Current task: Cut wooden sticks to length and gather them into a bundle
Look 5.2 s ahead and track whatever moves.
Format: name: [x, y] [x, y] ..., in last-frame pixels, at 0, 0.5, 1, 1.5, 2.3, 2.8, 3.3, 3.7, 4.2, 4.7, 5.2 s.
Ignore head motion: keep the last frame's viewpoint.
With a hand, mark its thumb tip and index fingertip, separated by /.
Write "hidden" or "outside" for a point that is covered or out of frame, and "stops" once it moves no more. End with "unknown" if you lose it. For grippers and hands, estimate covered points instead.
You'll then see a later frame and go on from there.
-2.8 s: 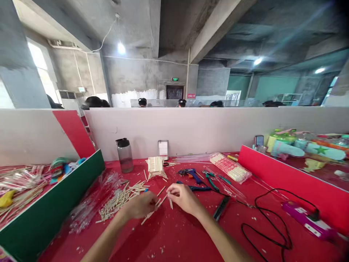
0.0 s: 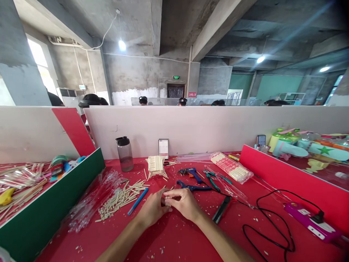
bundle of short wooden sticks: [167, 201] [168, 201] [167, 202] [168, 202] [169, 204] [173, 195] [172, 195] [172, 194] [171, 195] [172, 193] [170, 196]
left hand: [170, 210]/[173, 194] [172, 210]/[173, 197] [172, 210]/[172, 189] [173, 209]/[173, 195] [175, 212]/[172, 192] [174, 205]/[174, 185] [172, 205]/[170, 184] [173, 205]/[170, 183] [173, 208]/[172, 182] [175, 203]/[170, 180] [173, 203]/[168, 195]
right hand: [166, 201]/[162, 195] [166, 203]/[162, 195] [165, 201]/[161, 196] [166, 201]/[164, 196] [164, 199]/[165, 194] [173, 186]/[173, 183] [173, 187]/[172, 184] [172, 186]/[171, 182] [171, 188]/[170, 182] [171, 186]/[171, 180] [168, 190]/[169, 185]

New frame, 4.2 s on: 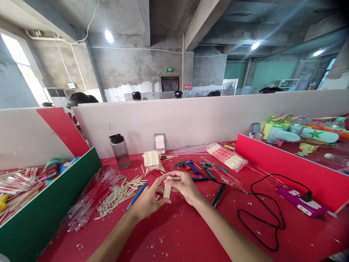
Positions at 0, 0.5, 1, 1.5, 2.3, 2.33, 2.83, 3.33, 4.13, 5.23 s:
blue-handled cutters: [199, 180] [199, 180] [199, 180] [199, 180] [199, 180] [199, 180] [199, 180] [199, 180] [181, 174] [167, 181]
bundle of short wooden sticks: [167, 188] [168, 186] [166, 189] [164, 205] stops
short wooden stick: hidden hidden hidden hidden [167, 195] [167, 195] [169, 192] [166, 190] [156, 178] [156, 179]
left hand: [170, 201]/[168, 176] [171, 195]/[166, 174] [170, 195]/[164, 188] [162, 211]/[159, 209] [159, 204]/[156, 206] [159, 205]/[156, 205] [163, 207]/[161, 202] [168, 192]/[166, 196] [159, 179]/[156, 184] [159, 179]/[160, 182]
right hand: [166, 182]/[166, 176] [167, 180]/[167, 174] [164, 184]/[165, 179] [160, 203]/[162, 193] [170, 189]/[172, 190] [171, 188]/[172, 189] [173, 187]/[173, 189] [168, 186]/[167, 188] [184, 177]/[184, 176] [173, 183]/[175, 189]

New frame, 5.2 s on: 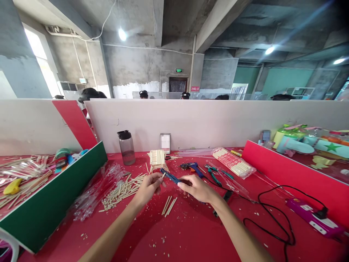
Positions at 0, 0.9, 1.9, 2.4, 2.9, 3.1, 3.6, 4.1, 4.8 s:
blue-handled cutters: [177, 180] [175, 179] [176, 178] [191, 186] [200, 186] stops
long wooden stick: [169, 186] [169, 186] [169, 186] [169, 186] [169, 186] [160, 181] [163, 183] [167, 177] [172, 174]
short wooden stick: [162, 178] [161, 175] [156, 170] hidden hidden hidden hidden hidden hidden
left hand: [165, 178]/[165, 181] [164, 176]/[164, 180] [159, 171]/[159, 174] [148, 182]/[149, 185] [151, 187]/[149, 190] [152, 188]/[150, 191] [153, 193]/[152, 193] [162, 188]/[159, 192] [173, 187]/[167, 194]
right hand: [179, 184]/[180, 189] [176, 183]/[175, 185] [178, 180]/[181, 188] [188, 189]/[195, 184] [183, 183]/[185, 180] [179, 185]/[177, 184] [168, 207]/[163, 206] [167, 184]/[168, 185] [168, 181]/[167, 181]

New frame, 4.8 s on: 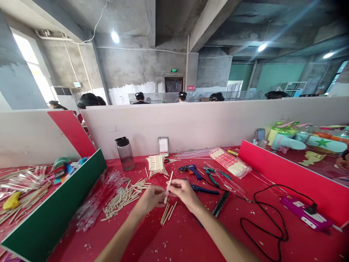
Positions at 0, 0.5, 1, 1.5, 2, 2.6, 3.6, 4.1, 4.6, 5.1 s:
blue-handled cutters: [198, 191] [198, 191] [198, 191] [198, 191] [198, 191] [198, 191] [190, 194] [187, 182] [182, 186] [182, 191]
long wooden stick: [169, 186] [170, 184] [170, 184] [170, 184] [170, 184] [170, 184] [163, 182] [163, 182] [165, 184] [168, 186]
left hand: [173, 193]/[167, 200] [174, 197]/[170, 196] [174, 198]/[169, 197] [174, 197]/[171, 197] [174, 198]/[172, 198] [175, 200]/[171, 200] [168, 193]/[164, 195] [167, 192]/[164, 194] [171, 196]/[167, 197] [172, 199]/[169, 201]
right hand: [167, 187]/[167, 186] [168, 186]/[169, 185] [168, 186]/[169, 185] [167, 186]/[168, 186] [167, 186]/[167, 186] [166, 188]/[168, 188] [186, 208]/[192, 186] [190, 186]/[185, 178] [185, 189]/[182, 186] [183, 193]/[181, 192]

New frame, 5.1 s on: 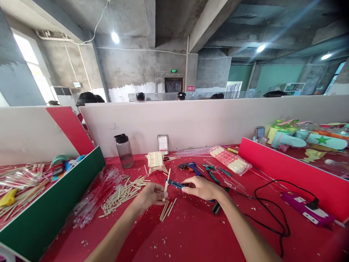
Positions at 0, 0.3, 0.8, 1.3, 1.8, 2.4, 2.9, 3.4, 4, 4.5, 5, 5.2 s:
blue-handled cutters: [182, 186] [178, 185] [177, 187] [176, 187] [175, 187] [172, 189] [174, 187] [172, 189] [167, 193] [173, 190] [186, 186] [186, 185]
long wooden stick: [167, 183] [168, 183] [168, 183] [166, 184] [165, 184] [162, 187] [165, 187] [162, 191] stops
left hand: [171, 196]/[168, 198] [171, 198]/[168, 199] [171, 196]/[167, 199] [172, 198]/[166, 199] [170, 197]/[164, 201] [168, 196]/[163, 200] [161, 200]/[158, 199] [157, 195]/[158, 197] [165, 194]/[169, 183] [159, 188]/[161, 180] [134, 188]/[136, 184] [144, 188]/[145, 184]
right hand: [183, 189]/[180, 189] [181, 189]/[183, 192] [181, 191]/[181, 194] [180, 190]/[183, 195] [178, 189]/[183, 195] [177, 187]/[181, 194] [180, 186]/[183, 194] [177, 187]/[183, 194] [174, 192]/[180, 197] [180, 189]/[186, 193] [186, 188]/[191, 183] [185, 190]/[187, 182]

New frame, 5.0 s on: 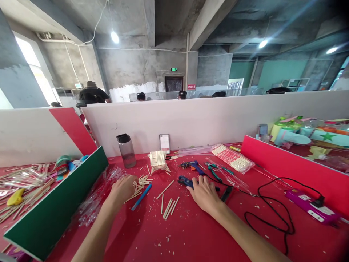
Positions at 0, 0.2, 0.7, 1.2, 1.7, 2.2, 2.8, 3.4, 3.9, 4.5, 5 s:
long wooden stick: [165, 189] [165, 189] [165, 189] [167, 186] [171, 178] [175, 176] [179, 173] [177, 174] [178, 175] [176, 177] [173, 178]
left hand: [137, 187]/[139, 182] [147, 186]/[148, 182] [160, 195]/[160, 194] [161, 196]/[160, 198] [173, 189]/[169, 190] [164, 195]/[166, 191] [173, 192]/[179, 181] [172, 189]/[176, 187] [172, 189]/[176, 187] [177, 191]/[175, 191] [176, 193]/[172, 195]
right hand: [189, 186]/[194, 181] [188, 188]/[189, 180] [162, 222]/[169, 197] [168, 197]/[168, 193] [168, 184]/[169, 185] [176, 176]/[176, 175] [179, 174]/[179, 172] [175, 179]/[175, 179] [176, 177]/[175, 178] [172, 181]/[173, 184] [172, 181]/[172, 183]

